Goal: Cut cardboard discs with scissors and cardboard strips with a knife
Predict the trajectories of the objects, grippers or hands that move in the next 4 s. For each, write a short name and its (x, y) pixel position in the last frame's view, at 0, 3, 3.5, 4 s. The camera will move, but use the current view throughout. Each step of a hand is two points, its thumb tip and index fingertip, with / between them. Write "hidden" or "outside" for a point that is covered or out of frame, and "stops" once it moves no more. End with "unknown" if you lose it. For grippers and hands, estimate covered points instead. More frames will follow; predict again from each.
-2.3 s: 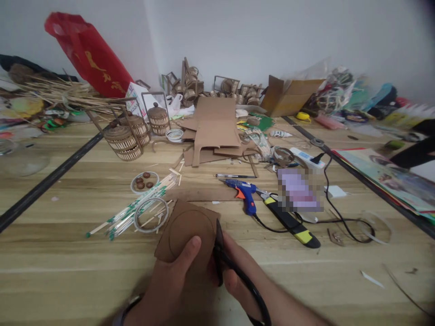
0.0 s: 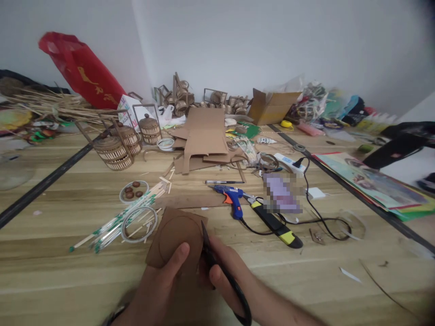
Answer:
right hand: (211, 272)/(193, 259) (212, 276)/(189, 262) (210, 282)/(202, 275) (215, 273)/(190, 263)

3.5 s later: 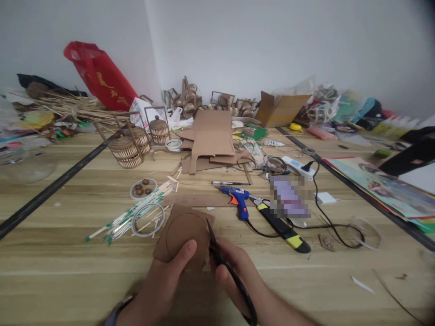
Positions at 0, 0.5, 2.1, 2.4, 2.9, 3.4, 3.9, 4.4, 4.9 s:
right hand: (217, 274)/(208, 270) (222, 267)/(196, 258) (220, 264)/(196, 264) (219, 264)/(197, 267) (218, 263)/(199, 271) (218, 264)/(195, 265) (218, 266)/(197, 267) (223, 267)/(196, 263) (220, 266)/(199, 271)

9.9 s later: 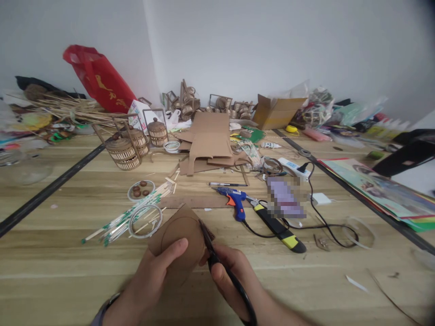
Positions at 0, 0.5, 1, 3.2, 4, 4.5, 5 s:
left hand: (186, 235)/(186, 236) (185, 233)/(184, 241) (188, 227)/(190, 216) (189, 230)/(188, 224) (187, 230)/(188, 225) (186, 227)/(189, 220) (186, 226)/(186, 218)
right hand: (215, 269)/(202, 273) (214, 268)/(203, 274) (212, 265)/(203, 265) (208, 266)/(195, 231) (208, 267)/(191, 235) (206, 270)/(190, 234) (207, 273)/(190, 237)

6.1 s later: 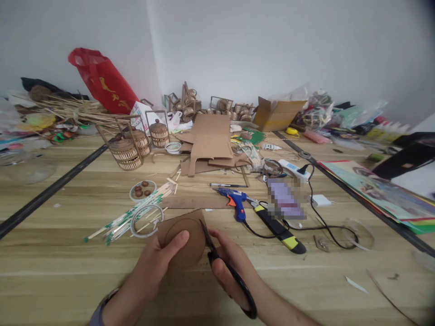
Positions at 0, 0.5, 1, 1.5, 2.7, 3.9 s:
right hand: (213, 265)/(197, 231) (209, 266)/(195, 236) (211, 267)/(190, 242) (209, 270)/(189, 244) (211, 265)/(192, 243) (208, 269)/(185, 245)

